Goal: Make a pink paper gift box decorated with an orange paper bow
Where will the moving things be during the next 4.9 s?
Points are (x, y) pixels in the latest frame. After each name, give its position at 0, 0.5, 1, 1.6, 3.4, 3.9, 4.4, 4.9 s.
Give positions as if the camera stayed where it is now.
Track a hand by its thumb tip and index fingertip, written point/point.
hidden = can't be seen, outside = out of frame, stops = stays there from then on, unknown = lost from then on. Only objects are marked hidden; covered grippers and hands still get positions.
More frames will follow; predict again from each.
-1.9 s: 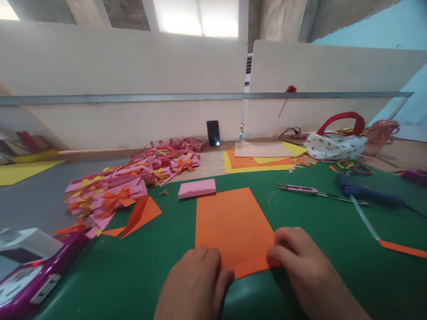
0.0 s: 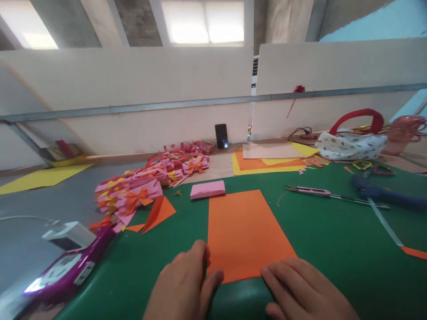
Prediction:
right hand: (278, 300)/(264, 278) (283, 289)/(271, 279) (286, 264)/(279, 273) (277, 248)/(281, 263) (315, 276)/(291, 259) (312, 278)/(289, 264) (301, 263)/(288, 268) (288, 270)/(290, 282)

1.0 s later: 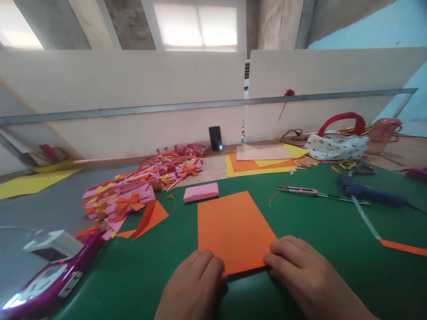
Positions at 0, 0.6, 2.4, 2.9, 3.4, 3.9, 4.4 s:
left hand: (219, 275)/(219, 285) (220, 261)/(218, 276) unknown
right hand: (276, 263)/(269, 272) (267, 248)/(271, 263) (301, 273)/(280, 258) (298, 275)/(279, 263) (289, 262)/(277, 267) (277, 269)/(280, 280) (275, 249)/(275, 259)

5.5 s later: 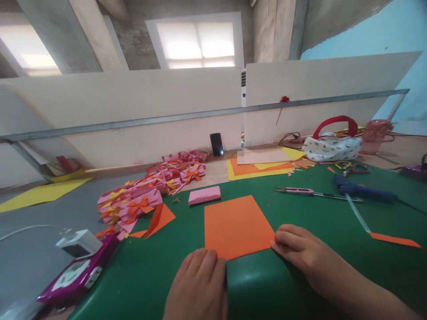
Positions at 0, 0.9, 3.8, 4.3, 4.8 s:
slim metal utility knife: (337, 197) (337, 197) (288, 242) (292, 245) (289, 251)
right hand: (282, 252)/(274, 256) (285, 254)/(269, 246) (307, 242)/(289, 248) (307, 248)/(307, 255) (303, 252)/(311, 260)

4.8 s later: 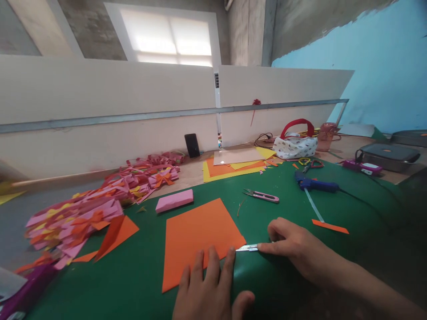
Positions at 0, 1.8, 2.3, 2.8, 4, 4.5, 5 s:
slim metal utility knife: (255, 248) (235, 260) (228, 264) (217, 272) (205, 279) (206, 279) outside
right hand: (267, 246)/(274, 252) (248, 264)/(241, 270) (241, 267)/(231, 273) (227, 281)/(224, 287) (212, 291)/(200, 292) (212, 288)/(200, 290) outside

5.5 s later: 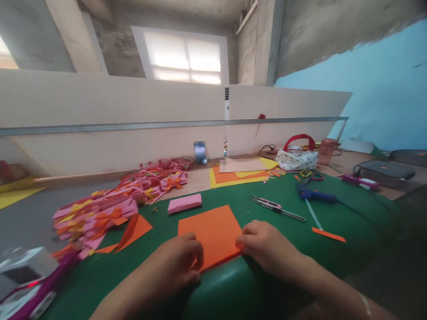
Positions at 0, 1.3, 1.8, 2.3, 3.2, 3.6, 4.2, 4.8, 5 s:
orange paper sheet: (210, 234) (229, 224) (225, 211) stops
folded orange paper strip: (219, 259) (216, 222) (230, 248) (230, 257) (229, 260) (230, 259) (232, 259) (231, 258) (236, 251)
blue hot glue gun: (315, 195) (315, 195) (312, 194) (308, 250) (294, 253) (294, 250) (284, 267) (295, 260) (294, 245)
left hand: (193, 275)/(201, 273) (217, 238)/(212, 226) (217, 254)/(222, 260) (221, 261)/(229, 254) (217, 264)/(229, 271) (216, 264)/(229, 271) (218, 265)/(228, 274) (216, 267)/(225, 276) (225, 279)/(239, 277)
right hand: (244, 248)/(239, 251) (247, 250)/(247, 252) (329, 199)/(315, 191) (307, 265)/(302, 255) (291, 270)/(285, 261) (291, 268)/(292, 269) (282, 288)/(279, 280) (298, 276)/(289, 263) (310, 263)/(296, 242)

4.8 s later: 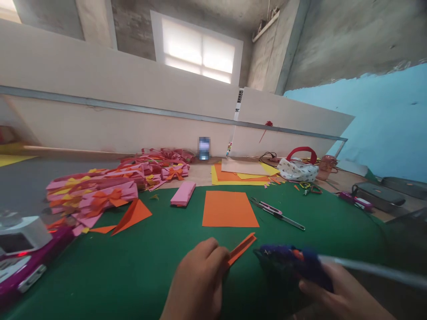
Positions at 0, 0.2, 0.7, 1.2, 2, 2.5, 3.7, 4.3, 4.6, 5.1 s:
folded orange paper strip: (235, 254) (239, 249) (242, 244) (242, 245) (242, 245) (243, 245) (242, 242) (242, 247) stops
blue hot glue gun: (297, 265) (298, 250) (283, 214) (278, 212) (277, 213) (283, 232) (275, 222) (271, 215) (273, 224) (273, 218)
left hand: (220, 262)/(227, 272) (228, 275)/(240, 275) (238, 265)/(246, 263) (238, 265)/(246, 261) (240, 268)/(249, 266) (238, 269)/(248, 264) (238, 269)/(247, 257) (238, 270)/(245, 259) (238, 269)/(247, 256) (239, 275)/(244, 251)
right hand: (300, 281)/(289, 267) (314, 269)/(299, 247) (285, 224)/(276, 222) (276, 222)/(276, 229) (275, 222)/(275, 229) (281, 252)/(269, 242) (268, 241)/(266, 238) (265, 231)/(264, 231) (269, 243)/(271, 243) (267, 236)/(276, 235)

